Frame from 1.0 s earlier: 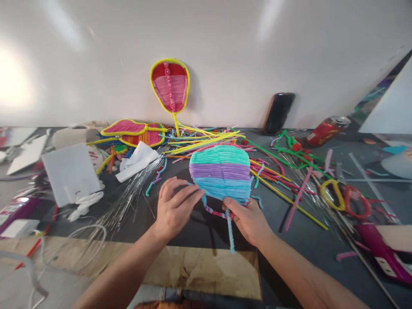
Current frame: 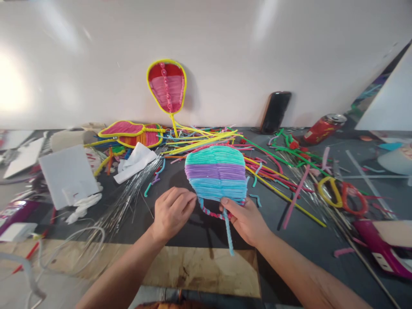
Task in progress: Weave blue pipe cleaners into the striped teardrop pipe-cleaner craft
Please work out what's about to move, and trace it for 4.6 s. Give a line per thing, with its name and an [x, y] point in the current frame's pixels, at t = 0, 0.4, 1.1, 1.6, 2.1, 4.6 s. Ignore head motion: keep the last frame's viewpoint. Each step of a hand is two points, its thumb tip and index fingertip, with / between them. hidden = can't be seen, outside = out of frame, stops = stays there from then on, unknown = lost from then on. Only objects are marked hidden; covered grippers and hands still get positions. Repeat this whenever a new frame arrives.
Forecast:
striped teardrop pipe-cleaner craft: [216, 175] [217, 175] [217, 174] [215, 175] [215, 177] [197, 172]
left hand: [193, 198]/[196, 199] [194, 197]/[196, 199] [202, 198]/[202, 197] [201, 196]/[200, 204] [201, 196]/[200, 202] [195, 192]/[198, 193]
right hand: [222, 198]/[224, 202] [223, 199]/[224, 204] [222, 198]/[223, 204] [221, 199]/[223, 206] [222, 199]/[221, 206] [240, 189]/[239, 180]

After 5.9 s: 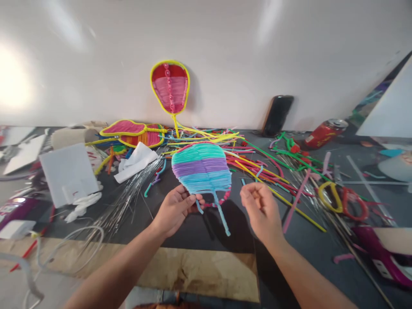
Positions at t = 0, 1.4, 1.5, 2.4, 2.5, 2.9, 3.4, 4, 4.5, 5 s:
light blue pipe cleaner: [199, 205] [235, 188] [235, 191] [240, 198] [239, 198] [236, 199] [239, 199] [238, 198] [221, 214] [220, 206]
left hand: [199, 196]/[197, 192] [206, 201]/[205, 199] [205, 200]/[204, 199] [204, 202]/[200, 199] [203, 201]/[201, 198] [203, 199]/[201, 198] [205, 202]/[202, 201] [206, 202]/[203, 201] [209, 207]/[206, 205] [206, 202]/[204, 199]
right hand: [243, 192]/[242, 192] [216, 210]/[217, 210] [221, 206]/[219, 207] [228, 200]/[227, 204] [227, 200]/[227, 204] [225, 201]/[226, 204] [223, 200]/[225, 203] [225, 201]/[228, 204] [225, 208]/[226, 203] [223, 201]/[225, 201]

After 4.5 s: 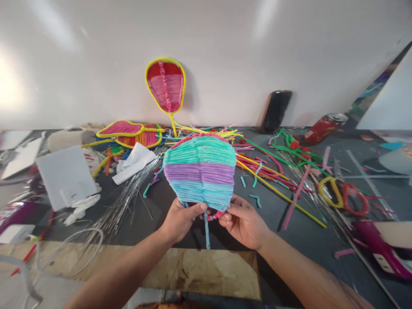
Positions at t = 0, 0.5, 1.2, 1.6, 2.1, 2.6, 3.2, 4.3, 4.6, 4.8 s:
light blue pipe cleaner: [220, 213] [219, 205] [215, 204] [216, 202] [216, 205] [217, 208] [218, 204] [219, 210] [215, 206] [215, 205]
right hand: [224, 207]/[225, 202] [222, 200]/[224, 200] [217, 206]/[212, 198] [219, 204]/[219, 206] [223, 201]/[220, 204] [227, 202]/[222, 205] [225, 203]/[222, 206] [222, 209]/[214, 209] [221, 208]/[219, 208] [221, 207]/[221, 206]

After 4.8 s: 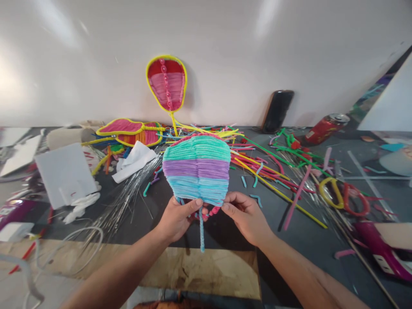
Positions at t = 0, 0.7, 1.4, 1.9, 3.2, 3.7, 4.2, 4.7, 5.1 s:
striped teardrop pipe-cleaner craft: [198, 172] [202, 173] [217, 179] [217, 220] [200, 211] [202, 211] [196, 206] [197, 199] [203, 204]
light blue pipe cleaner: [216, 204] [218, 206] [229, 209] [239, 212] [226, 204] [228, 203] [225, 208] [220, 195] [227, 193]
left hand: [204, 201]/[202, 199] [206, 203]/[206, 204] [195, 194]/[191, 202] [235, 203]/[246, 213] [229, 206]/[227, 205] [231, 203]/[231, 205] [220, 194]/[221, 197] [210, 170]/[207, 172] [219, 170]/[216, 174]
right hand: [222, 207]/[222, 206] [225, 206]/[224, 213] [240, 193]/[242, 199] [244, 214]/[241, 218] [232, 202]/[233, 206] [235, 201]/[234, 207] [229, 211]/[223, 217] [265, 172]/[263, 167] [257, 193]/[255, 191]

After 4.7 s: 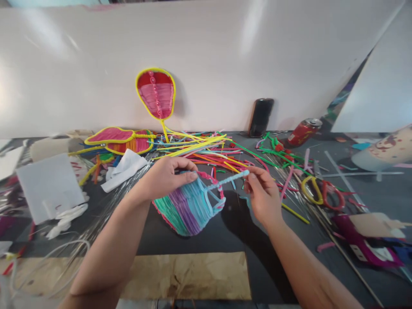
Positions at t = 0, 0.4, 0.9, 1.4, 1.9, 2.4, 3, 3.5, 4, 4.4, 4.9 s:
striped teardrop pipe-cleaner craft: [187, 204] [193, 209] [202, 214] [206, 223] [204, 224] [202, 228] [194, 230] [193, 234] [214, 207] [223, 190] [237, 192]
light blue pipe cleaner: [208, 199] [216, 197] [220, 191] [222, 192] [224, 194] [225, 195] [226, 213] [222, 209] [227, 220] [228, 214] [209, 219]
left hand: [198, 175]/[196, 177] [207, 175]/[205, 178] [215, 178]/[214, 181] [222, 187]/[224, 187] [220, 187]/[222, 188] [221, 191]/[223, 193] [215, 198]/[217, 201] [219, 205]/[222, 207] [224, 200]/[233, 211] [233, 214]/[225, 210] [214, 210]/[212, 207]
right hand: [250, 174]/[248, 170] [242, 195]/[239, 193] [230, 197]/[225, 191] [222, 201]/[223, 195] [230, 198]/[223, 201] [230, 196]/[227, 201] [255, 180]/[252, 178] [228, 197]/[227, 201] [234, 214]/[230, 214] [233, 204]/[231, 206] [246, 205]/[239, 195]

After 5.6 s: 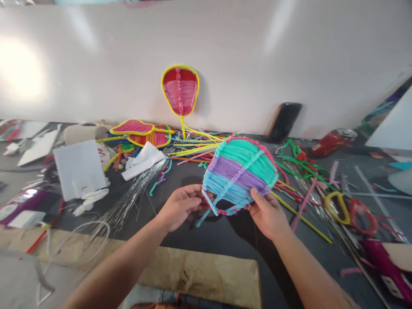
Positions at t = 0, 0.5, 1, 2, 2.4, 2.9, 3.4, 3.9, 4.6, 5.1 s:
striped teardrop pipe-cleaner craft: [237, 174] [234, 177] [230, 180] [231, 180] [229, 181] [228, 181] [229, 180] [235, 178] [224, 183] [222, 187]
light blue pipe cleaner: [209, 202] [210, 207] [204, 210] [208, 209] [202, 208] [206, 210] [200, 198] [200, 200] [204, 209] [212, 218]
left hand: [205, 198]/[208, 192] [206, 196]/[204, 197] [199, 199]/[200, 196] [209, 200]/[208, 200] [206, 198]/[204, 195] [202, 202]/[205, 198] [201, 198]/[200, 187] [198, 192]/[203, 188] [202, 201]/[200, 204] [215, 210]/[210, 213]
right hand: [250, 189]/[249, 188] [247, 192]/[245, 190] [241, 197]/[239, 197] [244, 194]/[243, 193] [240, 198]/[238, 197] [244, 192]/[244, 193] [244, 191]/[244, 191] [250, 189]/[250, 186] [245, 189]/[240, 199] [217, 227]/[209, 221]

